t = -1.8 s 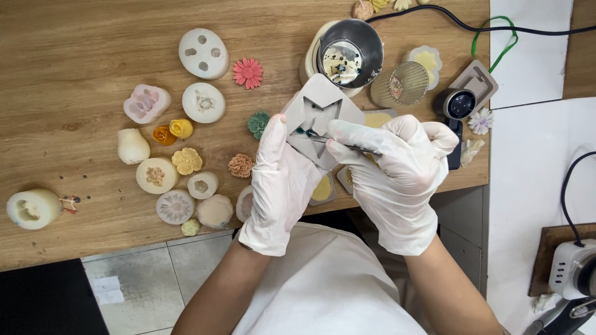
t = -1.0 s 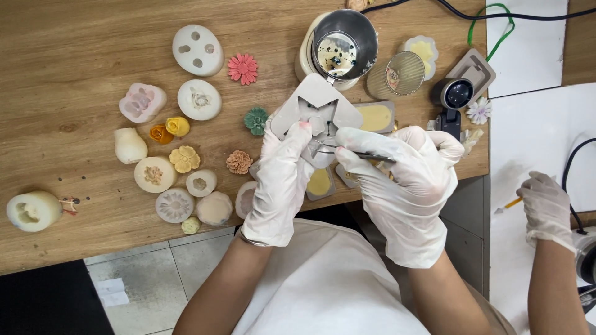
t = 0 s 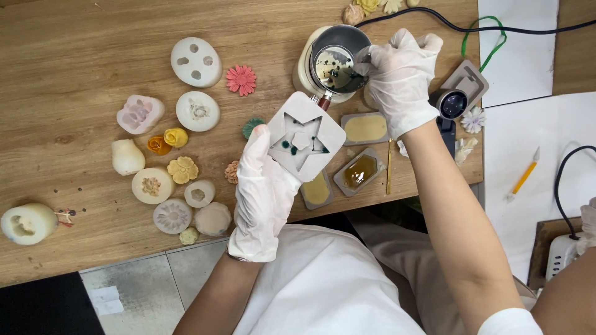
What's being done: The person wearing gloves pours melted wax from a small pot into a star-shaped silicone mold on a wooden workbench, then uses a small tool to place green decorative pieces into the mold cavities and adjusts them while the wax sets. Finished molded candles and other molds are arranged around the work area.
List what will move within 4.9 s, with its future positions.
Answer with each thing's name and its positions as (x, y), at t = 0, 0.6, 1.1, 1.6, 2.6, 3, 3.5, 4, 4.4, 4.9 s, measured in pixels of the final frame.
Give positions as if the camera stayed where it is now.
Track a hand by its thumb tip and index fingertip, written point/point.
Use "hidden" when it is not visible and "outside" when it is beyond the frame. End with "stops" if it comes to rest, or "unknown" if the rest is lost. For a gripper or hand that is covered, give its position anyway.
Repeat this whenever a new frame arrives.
metal tweezers: (365, 62) (378, 128) (345, 144) (399, 66) (380, 75) (332, 122) (361, 63) (352, 67) (376, 70) (335, 123)
left hand: (258, 128)/(293, 110) (251, 113)/(296, 97) (262, 117)/(304, 104) (249, 120)/(281, 103) (247, 117)/(279, 104) (256, 119)/(290, 105) (247, 120)/(279, 108) (246, 119)/(275, 106) (244, 117)/(280, 106) (253, 117)/(291, 104)
right hand: (369, 69)/(367, 61) (346, 132)/(357, 114) (331, 146)/(320, 134) (392, 74)/(393, 62) (361, 71)/(377, 76) (313, 123)/(315, 110) (355, 60)/(355, 59) (356, 72)/(358, 67) (370, 69)/(367, 70) (320, 120)/(319, 111)

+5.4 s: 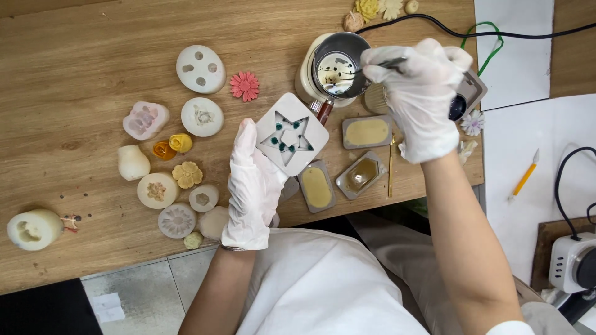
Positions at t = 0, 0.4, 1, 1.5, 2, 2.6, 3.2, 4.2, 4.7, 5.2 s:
star-shaped silicone mold: (290, 135) (288, 136) (289, 131) (287, 140) (291, 138) (293, 139) (286, 138) (329, 117) (328, 120) (283, 128)
metal tweezers: (376, 67) (353, 73) (355, 77) (351, 78) (344, 82) (354, 75) (351, 84) (396, 101) (401, 117) (358, 82)
left hand: (243, 124)/(273, 110) (240, 125)/(269, 110) (240, 121)/(260, 107) (240, 126)/(264, 113) (245, 125)/(268, 114) (246, 127)/(276, 115) (240, 123)/(263, 111) (285, 121)/(311, 89) (288, 133)/(311, 98) (235, 144)/(262, 107)
right hand: (367, 66)/(370, 62) (352, 80)/(348, 73) (365, 79)/(358, 75) (358, 76)/(357, 76) (336, 96)/(340, 79) (343, 84)/(349, 76) (344, 97)/(344, 82) (379, 103)/(392, 94) (379, 115)/(396, 102) (354, 88)/(354, 76)

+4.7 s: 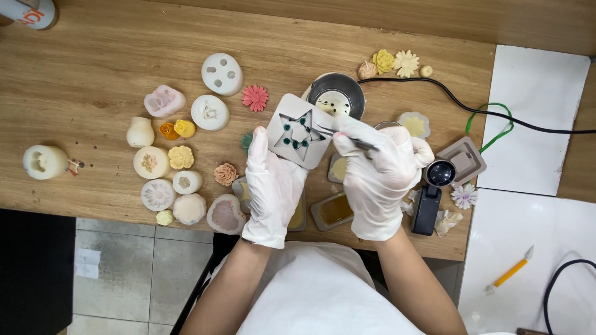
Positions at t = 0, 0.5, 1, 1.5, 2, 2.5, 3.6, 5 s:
star-shaped silicone mold: (299, 131) (258, 127) (265, 125) (273, 123) (302, 133) (279, 124) (283, 127) (260, 130)
metal tweezers: (348, 139) (346, 112) (340, 118) (354, 113) (329, 129) (354, 108) (346, 113) (348, 114)
left hand: (257, 130)/(292, 110) (210, 126)/(247, 106) (214, 121)/(257, 106) (221, 117)/(260, 102) (255, 119)/(298, 112) (232, 111)/(273, 99) (234, 113)/(278, 104) (203, 117)/(249, 106)
right hand: (332, 133)/(343, 124) (342, 117)/(343, 105) (333, 128)/(334, 116) (346, 109)/(352, 110) (317, 123)/(311, 116) (337, 111)/(348, 91) (331, 115)/(339, 108) (340, 119)/(341, 107)

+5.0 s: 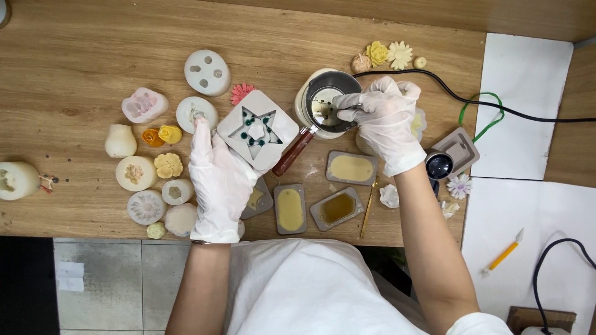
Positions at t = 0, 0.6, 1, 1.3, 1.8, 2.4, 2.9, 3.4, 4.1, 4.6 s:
star-shaped silicone mold: (257, 130) (271, 130) (291, 131) (297, 135) (291, 132) (293, 132) (270, 129) (275, 129) (285, 131) (271, 129)
metal tweezers: (346, 109) (355, 103) (309, 134) (305, 137) (303, 134) (318, 162) (347, 104) (349, 100) (306, 149) (360, 97)
left hand: (195, 119)/(244, 105) (212, 118)/(257, 107) (237, 117)/(289, 106) (246, 120)/(297, 111) (233, 118)/(287, 108) (234, 122)/(286, 112) (209, 117)/(260, 105) (213, 119)/(262, 107) (231, 122)/(274, 108) (213, 120)/(261, 104)
right hand: (338, 115)/(339, 102) (346, 102)/(349, 101) (302, 135)/(309, 126) (287, 141)/(286, 129) (292, 136)/(289, 123) (326, 155)/(310, 156) (344, 107)/(343, 99) (356, 88)/(366, 88) (291, 154)/(292, 144) (347, 97)/(352, 86)

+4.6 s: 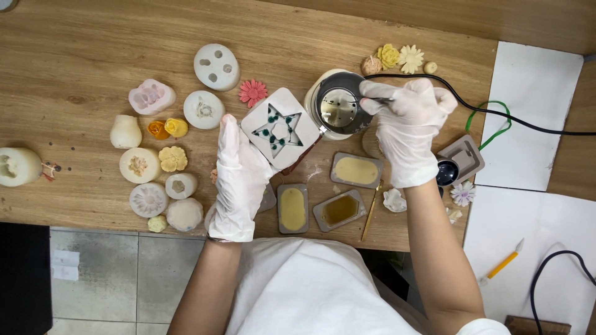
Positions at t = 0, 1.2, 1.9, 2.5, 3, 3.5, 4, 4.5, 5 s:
star-shaped silicone mold: (280, 129) (294, 132) (294, 132) (291, 129) (295, 130) (295, 130) (297, 131) (296, 131) (264, 122)
metal tweezers: (372, 100) (350, 127) (331, 143) (331, 149) (320, 150) (321, 144) (320, 139) (311, 133) (378, 92)
left hand: (222, 117)/(271, 103) (241, 119)/(291, 106) (240, 122)/(281, 106) (235, 121)/(274, 108) (251, 130)/(270, 114) (241, 123)/(280, 107) (248, 123)/(281, 107) (242, 120)/(283, 103) (205, 120)/(233, 106)
right hand: (358, 100)/(365, 89) (330, 128)/(339, 117) (317, 136)/(325, 140) (317, 144)/(325, 143) (307, 148)/(311, 144) (308, 140)/(312, 137) (307, 136)/(310, 139) (301, 135)/(308, 134) (363, 84)/(368, 82)

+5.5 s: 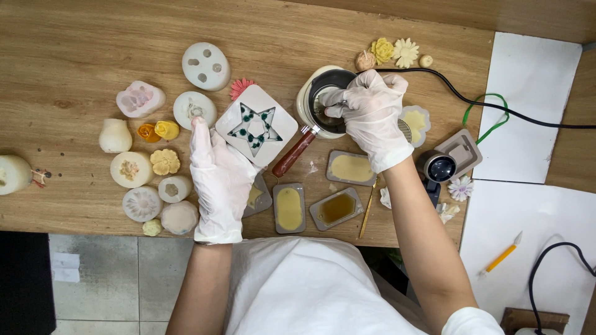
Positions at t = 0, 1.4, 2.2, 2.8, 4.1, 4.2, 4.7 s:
star-shaped silicone mold: (256, 126) (283, 135) (271, 130) (277, 132) (261, 129) (263, 128) (275, 128)
metal tweezers: (336, 105) (301, 116) (358, 96) (366, 94) (367, 95) (364, 96) (378, 95)
left hand: (189, 124)/(220, 103) (230, 122)/(267, 108) (212, 122)/(249, 107) (219, 124)/(256, 107) (202, 124)/(227, 102) (204, 124)/(232, 103) (218, 124)/(238, 106)
right hand: (326, 113)/(330, 104) (323, 130)/(308, 139) (367, 84)/(370, 72) (358, 88)/(366, 93) (357, 103)/(361, 95) (357, 103)/(363, 99) (366, 97)/(369, 94)

